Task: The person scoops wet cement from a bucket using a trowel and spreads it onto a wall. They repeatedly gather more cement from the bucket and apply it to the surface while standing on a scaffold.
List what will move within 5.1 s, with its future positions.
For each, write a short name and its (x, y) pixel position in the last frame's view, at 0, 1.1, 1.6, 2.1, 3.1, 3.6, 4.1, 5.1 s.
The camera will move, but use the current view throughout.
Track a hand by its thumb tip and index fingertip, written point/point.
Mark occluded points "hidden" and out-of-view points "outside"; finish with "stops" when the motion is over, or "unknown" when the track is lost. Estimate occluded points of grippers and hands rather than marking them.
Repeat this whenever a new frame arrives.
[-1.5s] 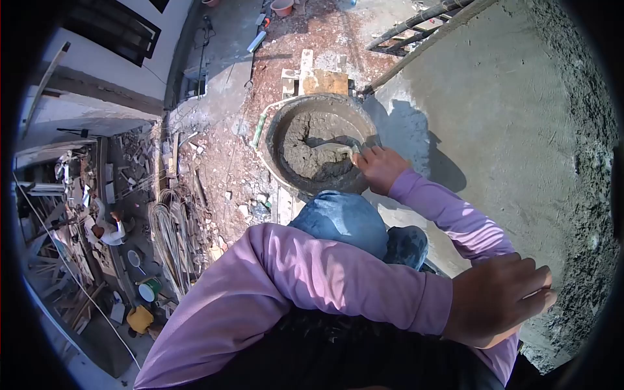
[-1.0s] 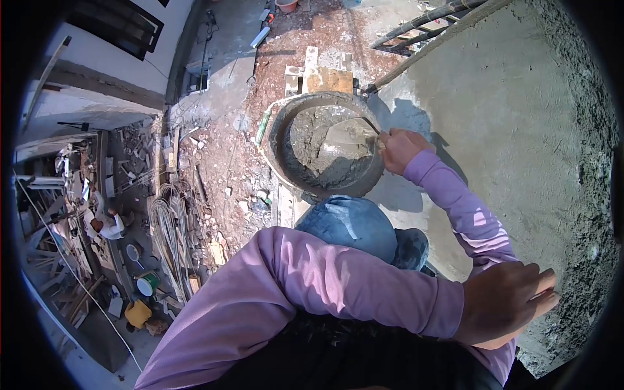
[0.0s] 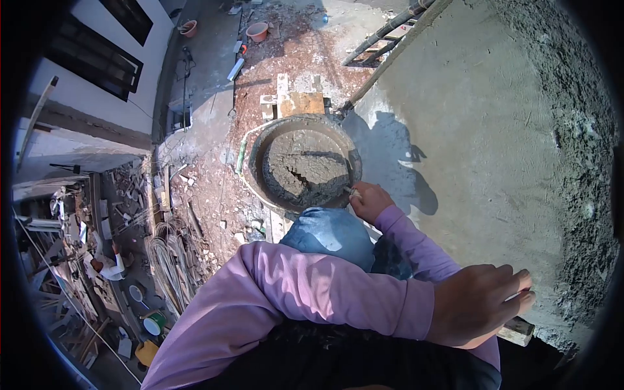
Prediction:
steel trowel with wooden handle: (333, 183) (537, 199) (316, 173) (329, 177) (519, 125) (314, 167) (339, 171) (418, 175)
left hand: (505, 318)/(526, 292) (498, 325)/(528, 310) (517, 308)/(538, 284) (512, 327)/(531, 307) (511, 240)/(512, 239) (526, 259)/(518, 257) (516, 332)/(522, 324) (504, 343)/(511, 330)
right hand: (350, 200)/(354, 193) (541, 216)/(534, 223) (326, 191)/(326, 181) (346, 193)/(345, 184) (527, 133)/(523, 142) (332, 174)/(336, 168) (353, 190)/(359, 176) (431, 198)/(438, 188)

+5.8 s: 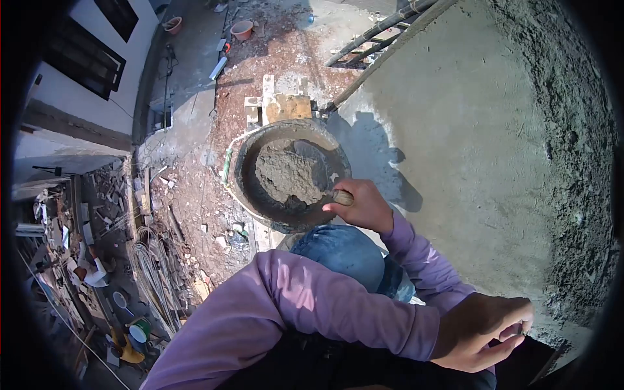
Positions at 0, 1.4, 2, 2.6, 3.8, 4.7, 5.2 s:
steel trowel with wooden handle: (314, 187) (293, 183) (493, 213) (547, 283) (394, 197) (418, 307) (521, 360)
cement bucket with wire handle: (292, 175) (292, 175) (292, 175) (292, 175) (292, 175) (294, 176) (452, 251)
left hand: (510, 342)/(519, 325) (518, 330)/(529, 313) outside outside/(498, 388) (448, 289)/(448, 277) (267, 161)/(257, 162) (574, 250)/(579, 312)
right hand: (331, 209)/(328, 196) (305, 197)/(307, 189) (507, 250)/(512, 226) (543, 304)/(534, 305) (410, 223)/(413, 212) (429, 331)/(431, 327) outside/(512, 389)

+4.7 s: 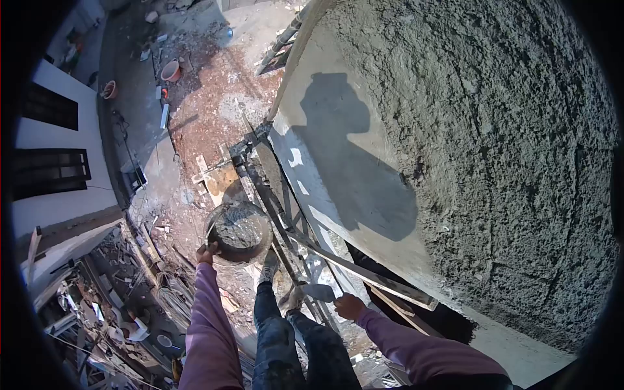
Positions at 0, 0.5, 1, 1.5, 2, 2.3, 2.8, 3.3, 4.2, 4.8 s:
steel trowel with wooden handle: (325, 294) (377, 337) (397, 387) (398, 375) (381, 364) (352, 372) (346, 379) (363, 385) (397, 364) outside
cement bucket with wire handle: (238, 232) (270, 294) outside (322, 343) (335, 351) (338, 355) (341, 356) (317, 353) (338, 355) (338, 356)
left hand: (216, 242)/(213, 243) (265, 314)/(257, 330) outside outside outside outside outside outside outside outside
right hand: (334, 308)/(338, 305) (382, 357)/(385, 354) outside/(405, 388) (406, 386)/(409, 378) (392, 365)/(394, 356) (372, 378)/(368, 371) (358, 385)/(361, 379) (380, 389)/(384, 381) (410, 375)/(413, 367) outside

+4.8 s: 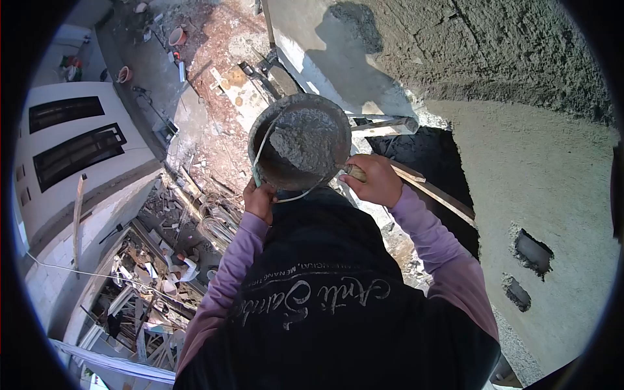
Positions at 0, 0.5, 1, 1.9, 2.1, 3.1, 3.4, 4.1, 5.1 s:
steel trowel with wooden handle: (324, 158) (476, 108) (314, 148) (427, 41) (342, 114) (317, 165) (323, 156) (507, 116) (323, 167)
cement bucket with wire handle: (300, 143) (297, 153) (303, 145) (272, 143) (284, 138) (306, 145) (305, 140) (308, 150) (313, 154)
left hand: (271, 184)/(270, 174) (272, 194)/(267, 175) (277, 182)/(268, 162) (245, 193)/(247, 186) (252, 177)/(257, 175) (268, 177)/(269, 164) (269, 176)/(272, 168) (272, 185)/(276, 182) (279, 188)/(277, 171)
right hand: (345, 179)/(351, 167) (492, 130)/(490, 142) (323, 164)/(327, 157) (440, 50)/(438, 60) (368, 133)/(371, 123) (330, 176)/(332, 168) (339, 175)/(342, 163) (519, 130)/(514, 140) (325, 181)/(328, 175)

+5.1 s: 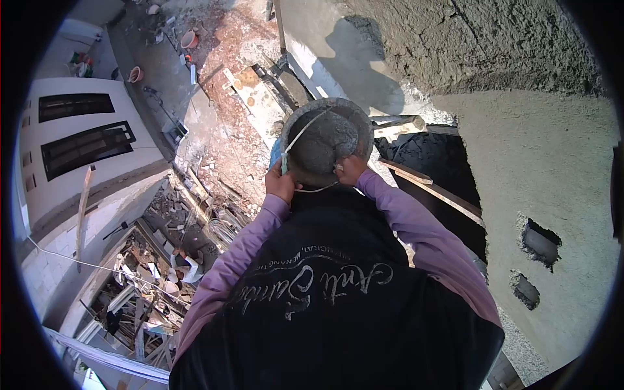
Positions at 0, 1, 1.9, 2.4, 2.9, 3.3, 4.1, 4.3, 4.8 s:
steel trowel with wooden handle: (334, 159) (415, 56) (349, 134) (345, 135) (316, 127) (313, 129) (312, 141) (337, 129) (331, 133)
cement bucket with wire handle: (326, 142) (301, 126) (324, 138) (319, 132) (309, 124) (308, 126) (311, 131) stops
left hand: (292, 174)/(291, 158) (271, 161)/(275, 156) (292, 168)/(283, 153) (284, 165)/(284, 153) (275, 160)/(278, 162) (278, 163)/(279, 159) (274, 168)/(272, 160) (273, 162)/(272, 156) (278, 161)/(273, 154)
right hand: (336, 172)/(339, 167) (431, 58)/(432, 69) (360, 142)/(362, 134) (372, 141)/(372, 133) (335, 139)/(335, 131) (326, 140)/(326, 136) (316, 137)/(315, 147) (351, 136)/(354, 145) (351, 151)/(352, 138)

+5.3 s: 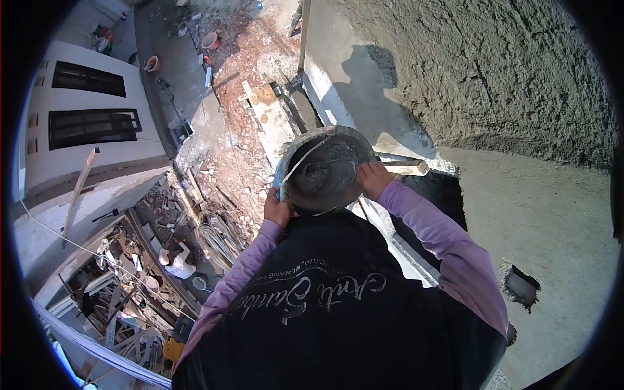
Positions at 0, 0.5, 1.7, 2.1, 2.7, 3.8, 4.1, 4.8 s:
steel trowel with wooden handle: (343, 167) (333, 167) (332, 161) (390, 81) (344, 163) (343, 169) (324, 121) (374, 166)
cement bucket with wire handle: (327, 170) (328, 168) (309, 154) (301, 159) (334, 170) (322, 162) (305, 163) (322, 162)
left hand: (287, 196)/(287, 189) (291, 193)/(290, 188) (280, 193)/(276, 185) (273, 200)/(271, 193) (299, 194)/(294, 185) (288, 195)/(285, 186) (277, 198)/(274, 191) (289, 192)/(286, 181)
right hand: (363, 183)/(361, 171) (347, 192)/(348, 184) (349, 175)/(353, 166) (406, 81)/(405, 91) (344, 182)/(347, 174) (359, 189)/(364, 181) (353, 137)/(357, 130) (397, 182)/(400, 177)

